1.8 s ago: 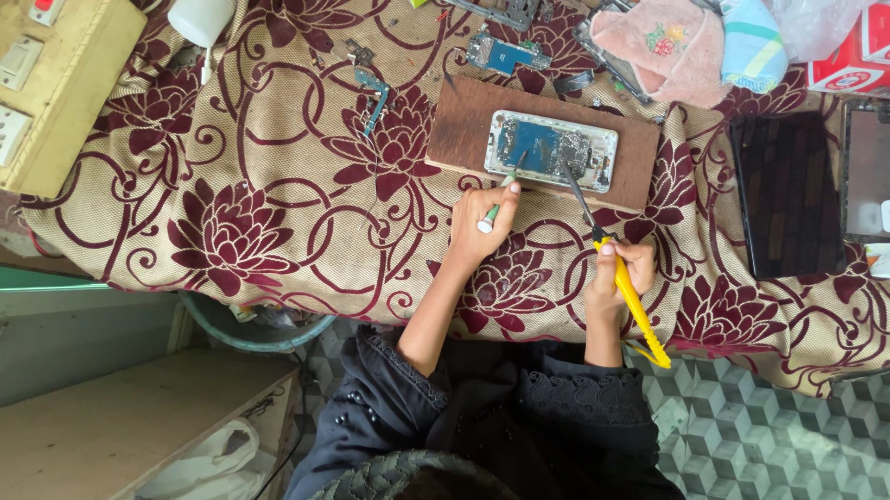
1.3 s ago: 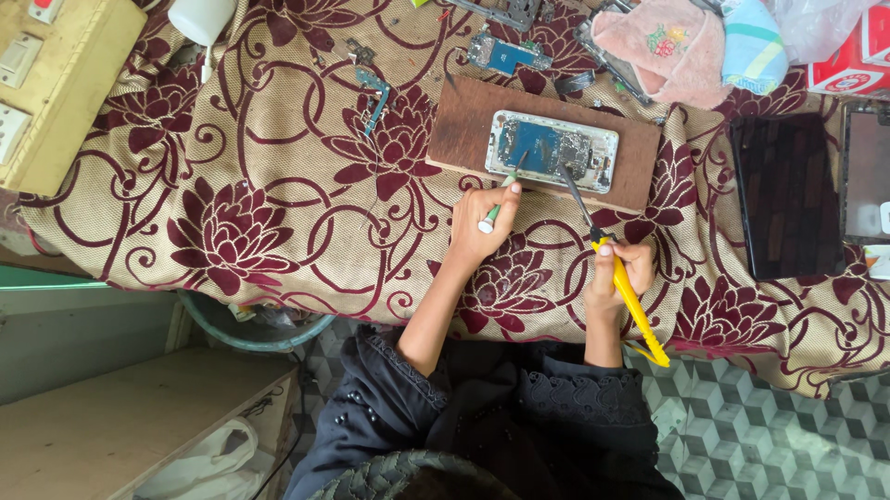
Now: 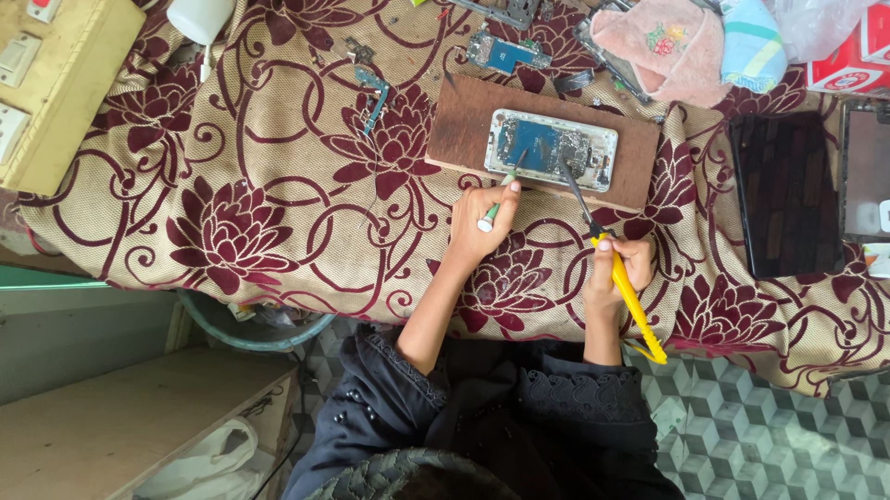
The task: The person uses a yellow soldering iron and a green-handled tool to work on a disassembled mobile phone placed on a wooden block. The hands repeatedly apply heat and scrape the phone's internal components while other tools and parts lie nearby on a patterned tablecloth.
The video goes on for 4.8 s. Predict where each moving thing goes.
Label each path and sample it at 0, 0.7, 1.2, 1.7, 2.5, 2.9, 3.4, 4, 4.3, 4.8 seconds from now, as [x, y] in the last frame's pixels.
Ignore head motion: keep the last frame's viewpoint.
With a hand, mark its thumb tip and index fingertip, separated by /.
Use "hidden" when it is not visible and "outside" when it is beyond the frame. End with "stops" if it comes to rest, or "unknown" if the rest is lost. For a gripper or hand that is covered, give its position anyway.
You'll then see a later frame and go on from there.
yellow soldering iron: [617, 268] [661, 257] [671, 227] [647, 227] [644, 235] [647, 242] [635, 240] [640, 248] [635, 252] [632, 261]
right hand: [610, 232]/[615, 242] [696, 252]/[667, 224] [692, 182]/[666, 207] [663, 186]/[640, 210] [660, 196]/[641, 220] [663, 202]/[642, 220] [646, 203]/[629, 216] [656, 211]/[638, 231] [652, 213]/[631, 233] [648, 223]/[630, 241]

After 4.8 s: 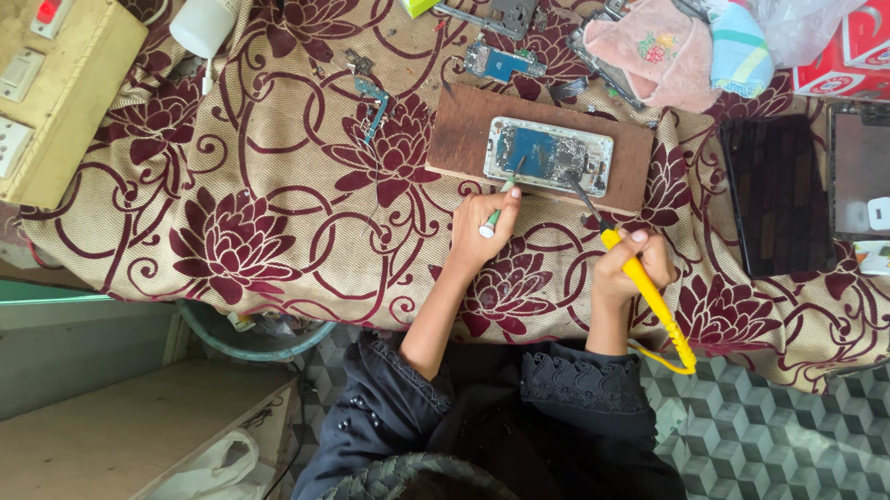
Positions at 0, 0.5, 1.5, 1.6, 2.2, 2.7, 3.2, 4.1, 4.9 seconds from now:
right hand: [645, 225]/[627, 243] [654, 227]/[633, 248] [655, 232]/[634, 249] [651, 231]/[631, 253] [647, 239]/[627, 252] [642, 238]/[622, 252] [642, 237]/[622, 257] stops

